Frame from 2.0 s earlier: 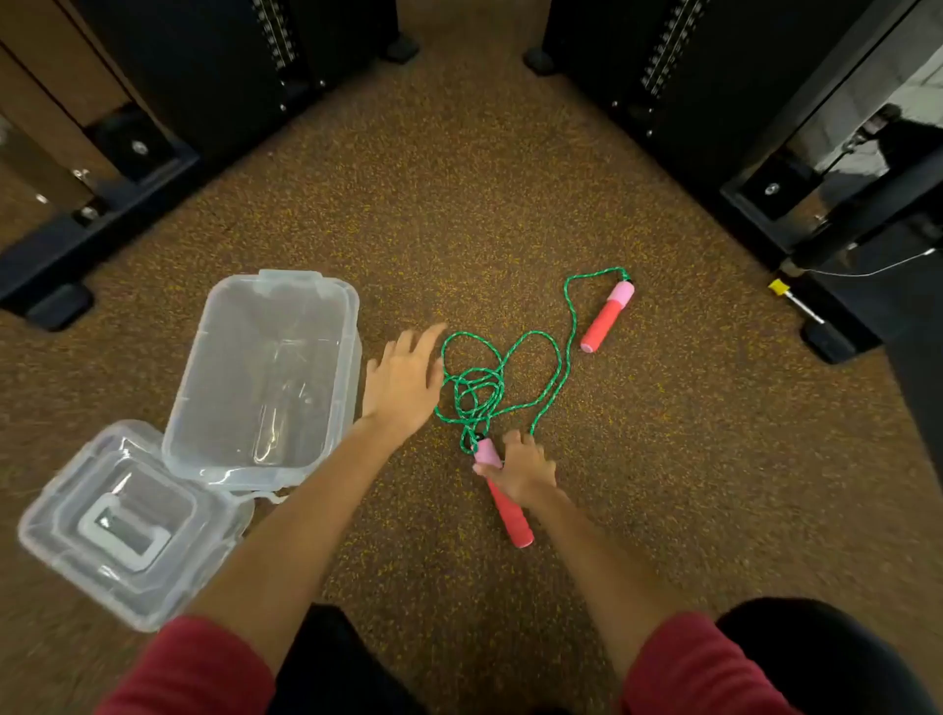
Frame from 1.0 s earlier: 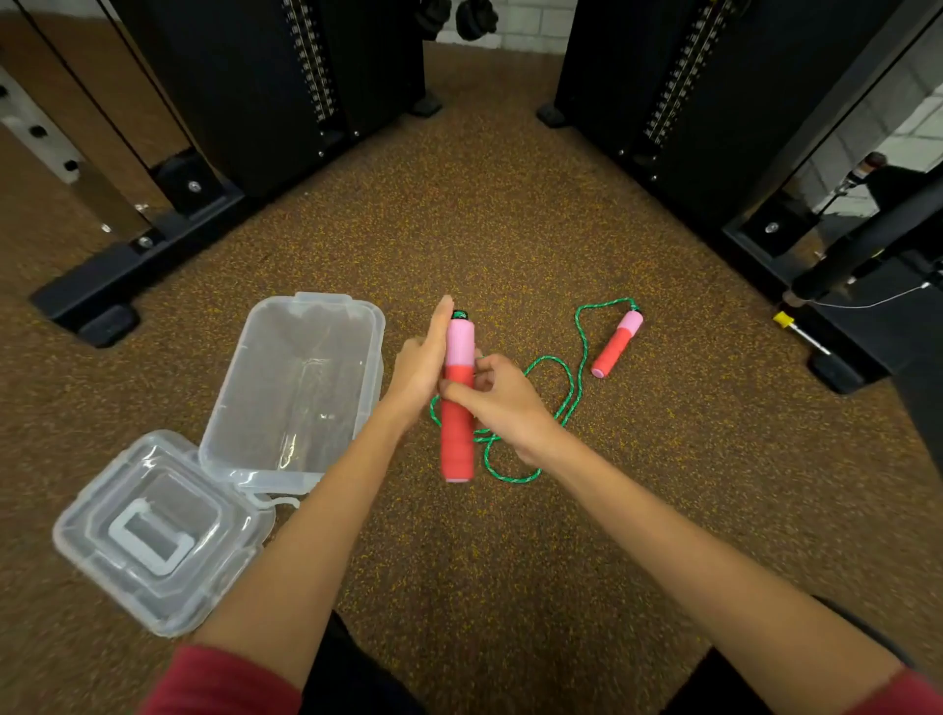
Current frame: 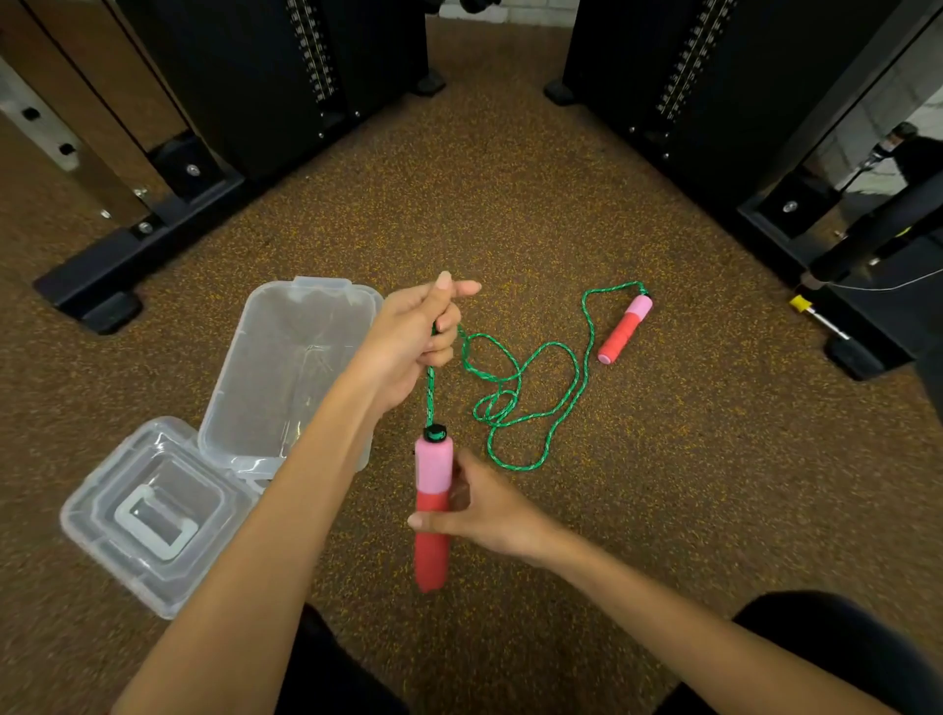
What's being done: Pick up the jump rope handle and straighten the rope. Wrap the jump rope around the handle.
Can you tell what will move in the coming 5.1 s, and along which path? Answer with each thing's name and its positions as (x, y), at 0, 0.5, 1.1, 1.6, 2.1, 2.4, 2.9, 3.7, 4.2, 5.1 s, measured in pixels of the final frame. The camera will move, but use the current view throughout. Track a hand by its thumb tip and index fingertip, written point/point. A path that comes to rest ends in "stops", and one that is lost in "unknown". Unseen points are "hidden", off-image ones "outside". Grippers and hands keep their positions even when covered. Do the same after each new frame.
green jump rope with pink-red handles: (433, 439) (485, 349) (523, 341) (449, 398) (457, 367) (426, 368) (426, 342) (473, 380) (459, 390) (405, 341)
left hand: (449, 275)/(476, 289) (464, 274)/(493, 307) (472, 292)/(473, 356) (494, 306)/(531, 314) (473, 286)/(528, 299) (419, 236)/(495, 246) (294, 221)/(346, 208) (484, 297)/(538, 316) (468, 274)/(479, 314) (321, 217)/(352, 226)
right hand: (398, 529)/(426, 470) (500, 311)/(513, 249) (499, 218)/(492, 226) (530, 234)/(532, 249) (540, 224)/(526, 218) (484, 315)/(474, 341) (483, 390)/(463, 396) (516, 273)/(516, 282) (511, 285)/(513, 301) (463, 378)/(459, 376)

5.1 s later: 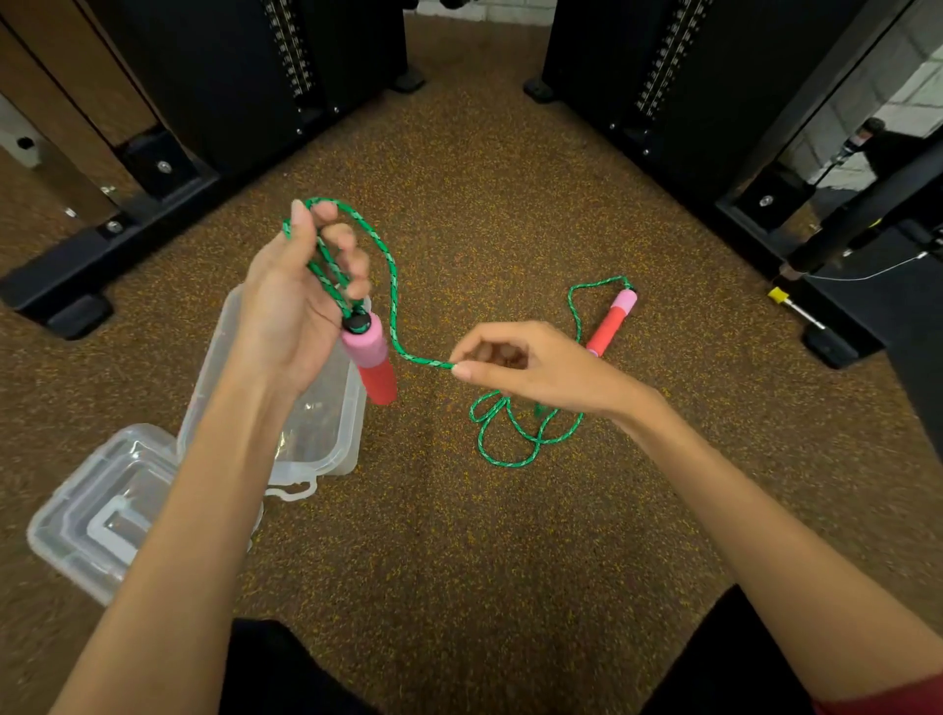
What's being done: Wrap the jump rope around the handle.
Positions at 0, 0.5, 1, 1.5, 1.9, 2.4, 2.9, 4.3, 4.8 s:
green jump rope with pink-red handles: (395, 336) (392, 334) (385, 343) (449, 364) (459, 367) (413, 357) (374, 330) (454, 371) (445, 361)
left hand: (306, 207)/(339, 216) (294, 235)/(320, 242) (286, 241)/(316, 249) (463, 292)/(514, 319) (482, 297)/(507, 319) (405, 250)/(430, 276) (328, 211)/(343, 236) (478, 315)/(517, 320) (477, 300)/(502, 325)
right hand: (456, 372)/(452, 370) (452, 387)/(455, 393) (467, 367)/(456, 372) (502, 270)/(502, 278) (505, 264)/(513, 270) (514, 278)/(511, 291) (519, 311)/(506, 303) (518, 267)/(515, 269) (511, 266)/(515, 267)

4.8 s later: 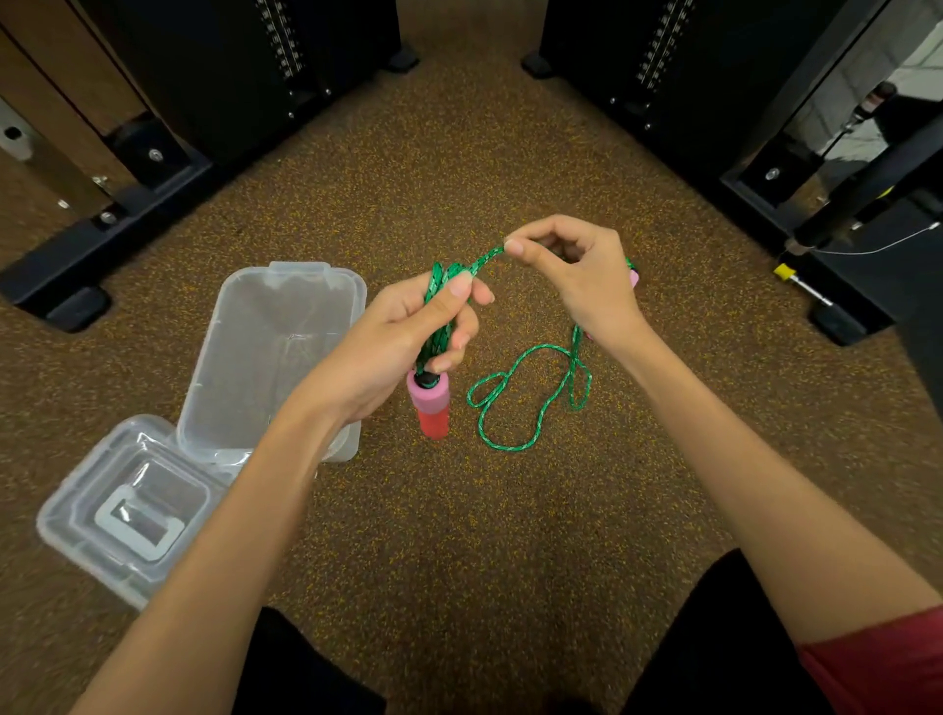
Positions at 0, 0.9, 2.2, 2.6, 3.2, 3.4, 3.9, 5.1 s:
green jump rope with pink-red handles: (438, 342) (373, 297) (414, 315) (448, 343) (457, 350) (446, 341) (391, 317) (401, 319)
left hand: (467, 279)/(493, 303) (319, 194)/(353, 200) (423, 267)/(447, 259) (469, 293)/(505, 321) (478, 298)/(506, 316) (457, 276)/(492, 287) (354, 200)/(384, 205) (405, 259)/(425, 243)
right hand: (504, 244)/(507, 245) (464, 329)/(456, 321) (473, 281)/(481, 293) (505, 221)/(513, 234) (491, 240)/(500, 259) (482, 258)/(482, 276) (463, 308)/(458, 333) (466, 345)/(439, 335)

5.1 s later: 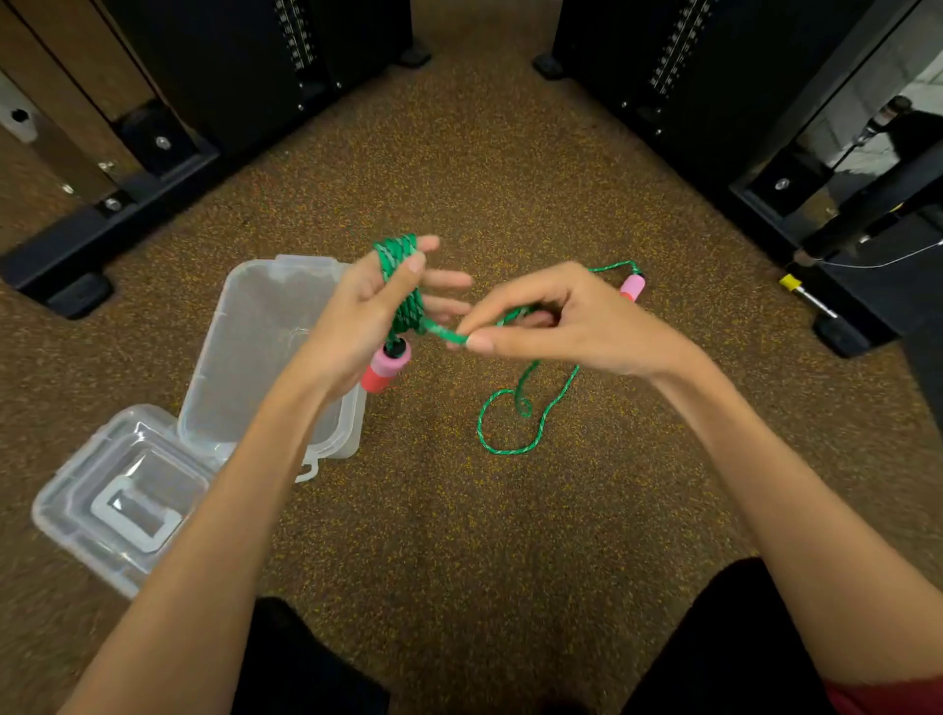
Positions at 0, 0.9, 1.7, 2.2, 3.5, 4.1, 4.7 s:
green jump rope with pink-red handles: (413, 318) (454, 345) (438, 329) (361, 296) (377, 318) (467, 354) (443, 334)
left hand: (418, 258)/(438, 243) (479, 288)/(502, 312) (437, 242)/(468, 261) (334, 204)/(372, 188) (381, 244)/(407, 250) (504, 299)/(520, 368) (475, 268)/(496, 302)
right hand: (480, 348)/(452, 336) (503, 262)/(503, 264) (461, 315)/(447, 333) (457, 353)/(455, 382) (493, 330)/(465, 351) (554, 217)/(528, 227) (505, 262)/(504, 270)

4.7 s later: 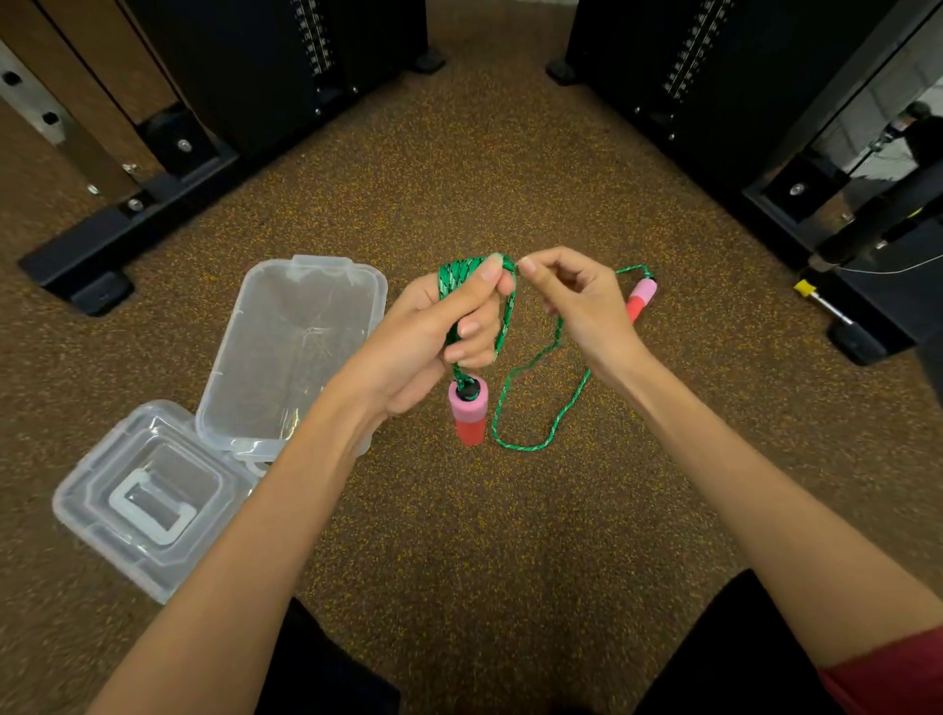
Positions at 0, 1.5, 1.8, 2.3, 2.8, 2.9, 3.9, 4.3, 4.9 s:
green jump rope with pink-red handles: (460, 332) (331, 279) (371, 292) (501, 362) (483, 351) (470, 337) (385, 286) (347, 273) (455, 338)
left hand: (494, 267)/(514, 300) (271, 175)/(295, 174) (367, 215)/(398, 232) (528, 296)/(540, 386) (519, 293)/(540, 331) (496, 264)/(524, 308) (338, 181)/(372, 204) (275, 184)/(314, 198) (468, 262)/(505, 299)
right hand: (522, 263)/(520, 270) (497, 360)/(467, 369) (525, 332)/(503, 355) (591, 228)/(562, 216) (553, 256)/(553, 259) (533, 273)/(538, 279) (485, 393)/(472, 407) (504, 467)/(502, 489) (554, 355)/(523, 414)

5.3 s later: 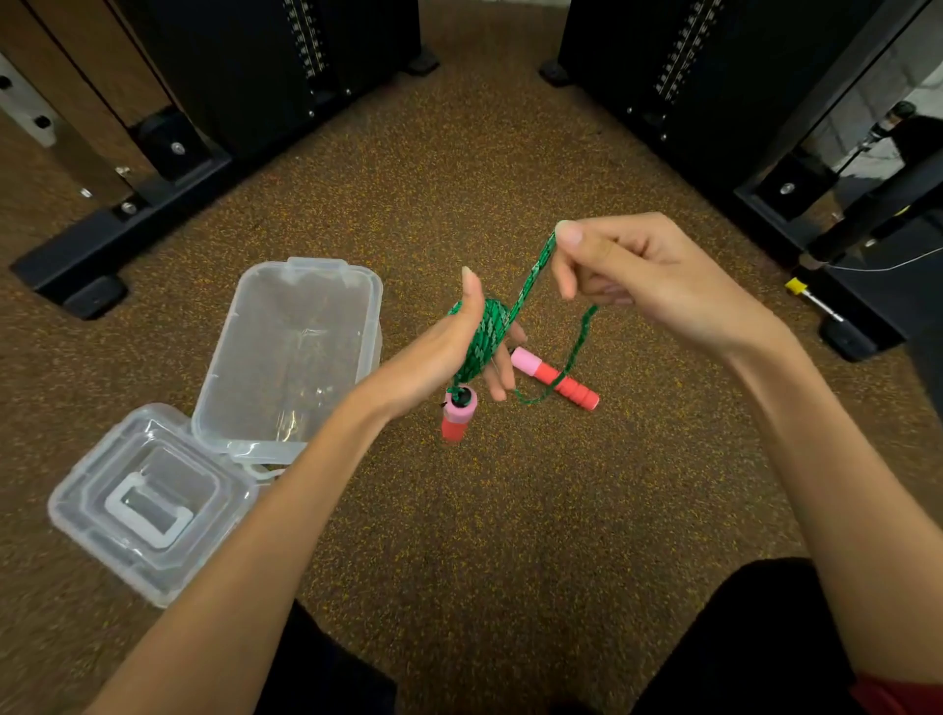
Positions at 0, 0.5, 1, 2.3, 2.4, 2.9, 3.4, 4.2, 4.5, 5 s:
green jump rope with pink-red handles: (480, 351) (475, 339) (483, 350) (478, 347) (473, 348) (381, 281) (291, 264) (392, 304) (460, 331) (493, 307)
left hand: (476, 273)/(529, 352) (513, 302)/(503, 351) (521, 307)/(519, 374) (489, 270)/(488, 334) (479, 258)/(480, 320) (316, 169)/(360, 202) (184, 161)/(230, 174) (374, 211)/(420, 236) (452, 247)/(507, 308) (527, 299)/(545, 337)
right hand: (559, 231)/(564, 300) (555, 213)/(557, 249) (548, 228)/(545, 246) (497, 317)/(457, 278) (482, 298)/(465, 310) (482, 342)/(482, 368) (493, 376)/(493, 372) (540, 332)/(519, 348) (602, 244)/(574, 277) (620, 196)/(605, 227)

